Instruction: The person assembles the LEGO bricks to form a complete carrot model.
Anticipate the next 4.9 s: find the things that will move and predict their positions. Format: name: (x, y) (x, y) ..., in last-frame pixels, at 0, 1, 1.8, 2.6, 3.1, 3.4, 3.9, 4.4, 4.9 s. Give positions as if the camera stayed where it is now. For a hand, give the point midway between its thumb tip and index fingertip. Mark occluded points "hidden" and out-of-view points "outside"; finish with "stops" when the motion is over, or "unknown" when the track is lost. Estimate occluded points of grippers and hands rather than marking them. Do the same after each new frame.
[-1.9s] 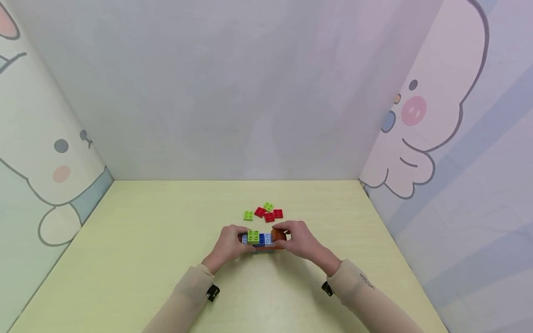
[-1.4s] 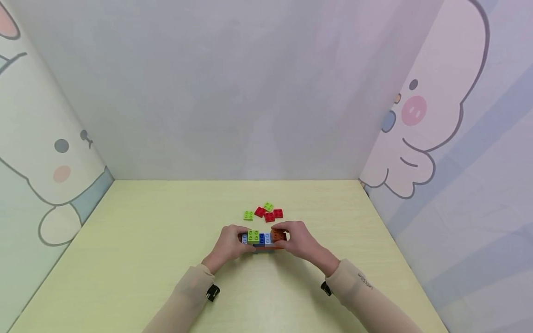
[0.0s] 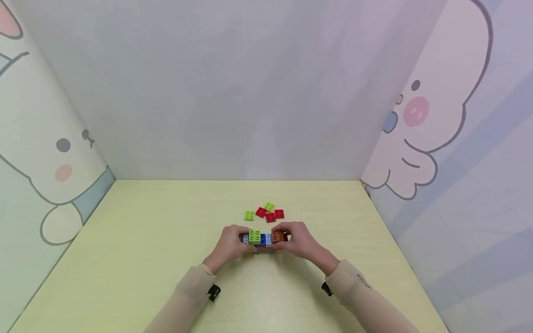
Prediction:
lime green square LEGO brick: hidden hidden hidden (209, 261) (210, 262) (209, 264) (215, 250) (232, 236) (254, 228)
left hand: (256, 245) (255, 246) (239, 247) (217, 266) (214, 268) (212, 270) (220, 254) (238, 239) (260, 233)

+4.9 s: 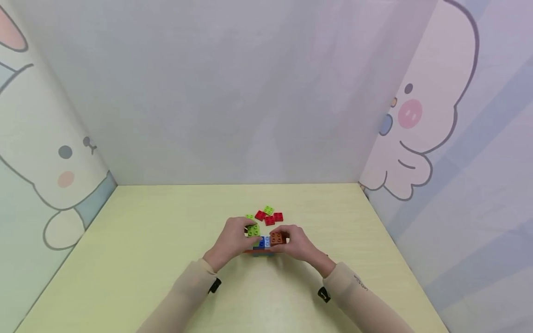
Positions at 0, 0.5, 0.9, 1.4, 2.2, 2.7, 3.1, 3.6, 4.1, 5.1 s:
lime green square LEGO brick: (253, 230) (264, 234) (263, 235) (262, 237) stops
left hand: (259, 235) (271, 239) (269, 243) (267, 246) (268, 247) (268, 246) (267, 247) (259, 249) (248, 251) (238, 241)

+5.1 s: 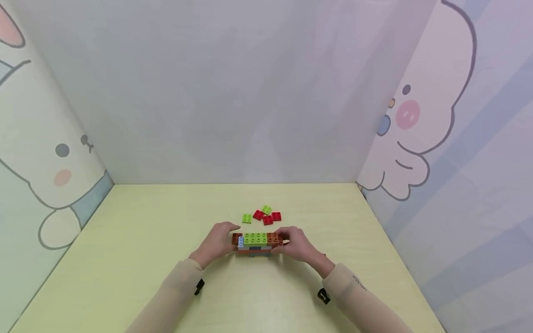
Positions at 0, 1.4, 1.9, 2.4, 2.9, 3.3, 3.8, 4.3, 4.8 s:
brown square LEGO brick: (236, 239) (234, 227) (246, 227) (255, 233) stops
left hand: (237, 241) (236, 231) (249, 231) (260, 237) stops

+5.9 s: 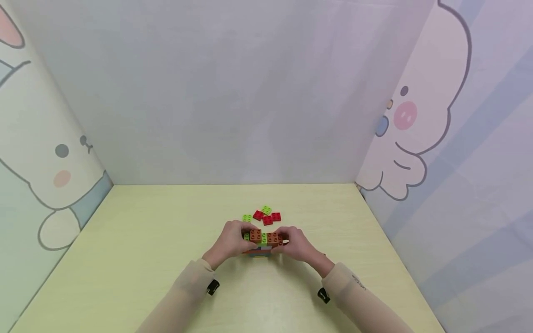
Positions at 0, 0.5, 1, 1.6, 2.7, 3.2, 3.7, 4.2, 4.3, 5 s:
brown square LEGO brick: hidden hidden hidden hidden (317, 257) (319, 258) (313, 250) (295, 236) (293, 234) (274, 231)
left hand: (258, 242) (257, 244) (249, 251) stops
right hand: (270, 247) (270, 248) (271, 249) (274, 249) (310, 261) (319, 270) (309, 258) (292, 244) (288, 241) (267, 235)

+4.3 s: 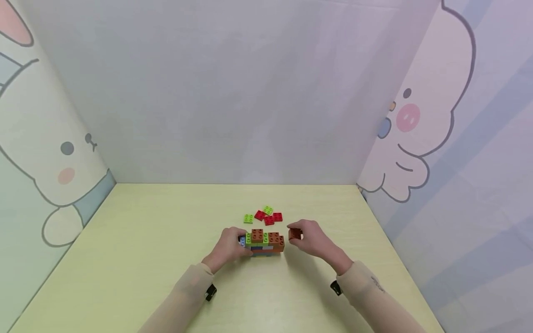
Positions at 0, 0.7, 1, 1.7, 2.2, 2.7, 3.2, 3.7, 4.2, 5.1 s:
brown square LEGO brick: (295, 234) (277, 230) (271, 232) stops
right hand: (290, 241) (269, 234) (263, 236) (261, 240) (261, 240) (261, 241) (261, 242) (263, 243) (265, 246) (266, 246)

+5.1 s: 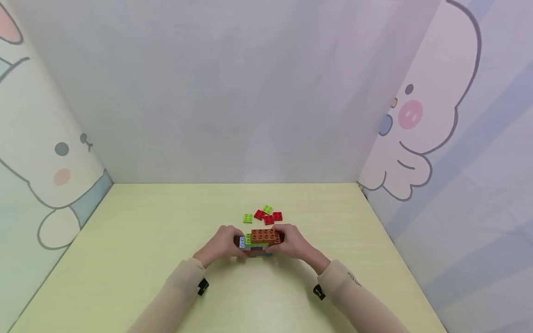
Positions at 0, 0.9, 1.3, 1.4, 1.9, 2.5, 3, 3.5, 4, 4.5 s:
red square LEGO brick: (259, 215) (259, 215) (259, 215) (259, 215) (259, 215) (258, 213) (250, 210) (247, 213) (246, 224) (250, 230)
left hand: (247, 254) (242, 230) (256, 218) (258, 217) (260, 219) (258, 218) (253, 215) (250, 218) (249, 227) (254, 235)

